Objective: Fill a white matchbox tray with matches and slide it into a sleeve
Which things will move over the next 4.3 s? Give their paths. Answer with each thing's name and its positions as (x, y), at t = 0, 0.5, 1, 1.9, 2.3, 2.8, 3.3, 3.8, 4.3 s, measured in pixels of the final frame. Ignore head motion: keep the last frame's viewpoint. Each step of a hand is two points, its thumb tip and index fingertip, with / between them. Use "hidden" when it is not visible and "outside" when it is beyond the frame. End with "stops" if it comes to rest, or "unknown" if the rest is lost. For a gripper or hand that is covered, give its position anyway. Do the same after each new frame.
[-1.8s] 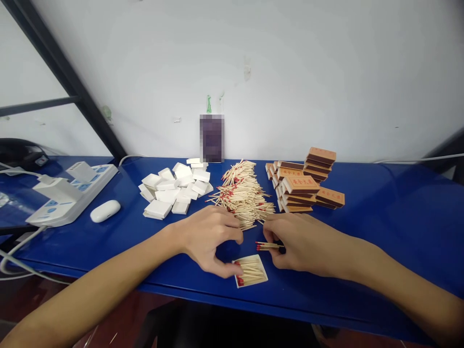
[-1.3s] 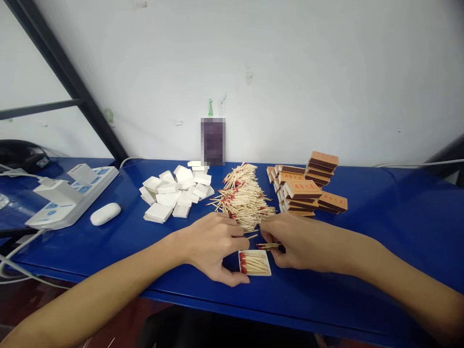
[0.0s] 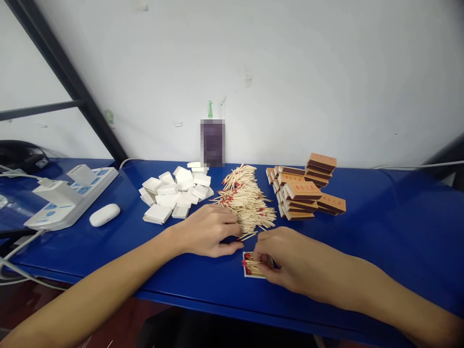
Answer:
left hand: (243, 246)/(236, 238) (240, 241)/(233, 240) (235, 243)/(235, 241) (240, 238)/(238, 240) (243, 241)/(242, 242) (241, 245)/(243, 244) (232, 243)/(235, 244) (236, 239)/(236, 243) (239, 248)/(241, 241)
right hand: (262, 264)/(270, 277) (252, 273)/(243, 275) (259, 286)/(251, 277) (254, 242)/(256, 244) (257, 242)/(259, 246) (277, 237)/(281, 244) (257, 246)/(265, 248) (258, 242)/(259, 247) (259, 243)/(257, 246)

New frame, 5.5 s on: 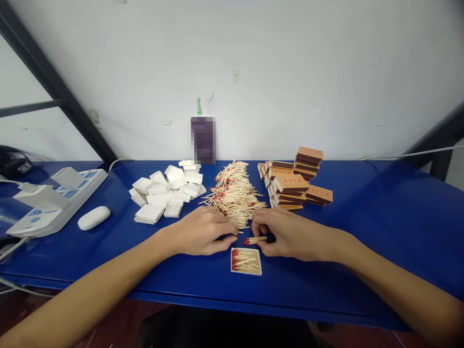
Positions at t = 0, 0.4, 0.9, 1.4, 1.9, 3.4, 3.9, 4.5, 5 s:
small bunch of red-tipped matches: (255, 240) (259, 240) (249, 252) (247, 255) (245, 254) hidden hidden hidden hidden
left hand: (236, 239)/(234, 239) (233, 233)/(230, 236) (232, 245)/(231, 242) (238, 282)/(231, 258) (233, 252)/(225, 256) (239, 261)/(248, 251) (220, 209)/(222, 206) (220, 233)/(222, 233) (222, 236)/(225, 238)
right hand: (264, 245)/(263, 241) (272, 245)/(270, 245) (258, 257)/(260, 261) (255, 258)/(257, 261) (253, 254)/(259, 259) (265, 239)/(268, 242) (262, 256)/(267, 253) (257, 262)/(264, 263) (249, 236)/(244, 239)

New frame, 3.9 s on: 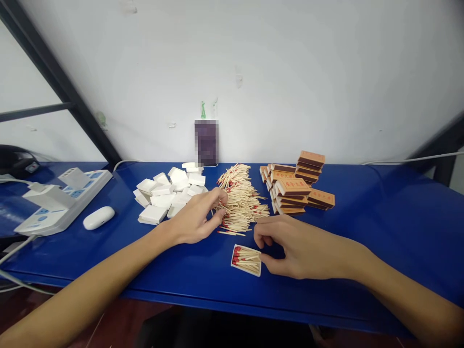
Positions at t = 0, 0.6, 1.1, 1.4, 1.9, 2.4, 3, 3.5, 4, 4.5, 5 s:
small bunch of red-tipped matches: (231, 233) (232, 232) (234, 238) (234, 238) (236, 238) (237, 238) (240, 236) (249, 237) (256, 241) (257, 239) (249, 252)
left hand: (223, 211)/(225, 208) (223, 235)/(225, 235) (224, 238)/(227, 239) (225, 240)/(230, 237) (226, 239)/(228, 237) (236, 240)/(232, 238) (242, 239)/(233, 237) (233, 236)/(233, 236) (231, 243)/(232, 245) (234, 274)/(236, 250) (242, 272)/(237, 246)
right hand: (264, 259)/(269, 255) (260, 264)/(267, 265) (251, 239)/(246, 241) (252, 236)/(244, 238) (251, 237)/(253, 244) (246, 239)/(254, 245) (246, 243)/(251, 245) (256, 237)/(259, 239) (269, 247)/(269, 247) (269, 246)/(270, 245) (260, 260)/(259, 259)

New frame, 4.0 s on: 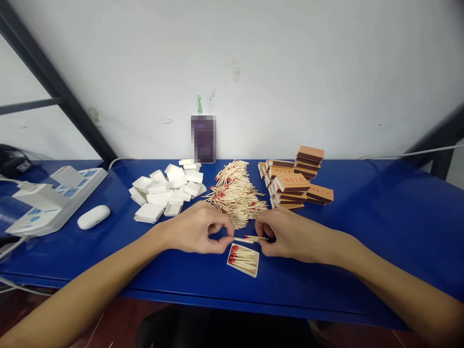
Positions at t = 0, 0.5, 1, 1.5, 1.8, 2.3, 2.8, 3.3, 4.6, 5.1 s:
white matchbox tray: (243, 260) (244, 258) (246, 253) (244, 251) (244, 256) (244, 252) (243, 253) (245, 248) (256, 251) (300, 231)
orange matchbox sleeve: (320, 192) (320, 192) (320, 192) (320, 192) (320, 192) (320, 192) (320, 192) (318, 192) (265, 253) (310, 233)
small bunch of red-tipped matches: (254, 238) (256, 236) (247, 249) (243, 245) hidden hidden hidden hidden hidden hidden
left hand: (229, 241)/(230, 243) (233, 272)/(234, 247) (241, 269)/(235, 244) (237, 268)/(232, 245) (236, 270)/(230, 246) (239, 268)/(231, 245) (235, 268)/(228, 245) (241, 259)/(234, 249) (257, 290)/(262, 245) (253, 284)/(249, 252)
right hand: (267, 244)/(267, 243) (267, 243)/(268, 242) (258, 257)/(258, 256) (250, 248)/(259, 253) (248, 251)/(259, 251) (243, 247)/(253, 248) (250, 243)/(258, 248) (315, 197)/(317, 191) (266, 265)/(263, 258) (308, 245)/(300, 229)

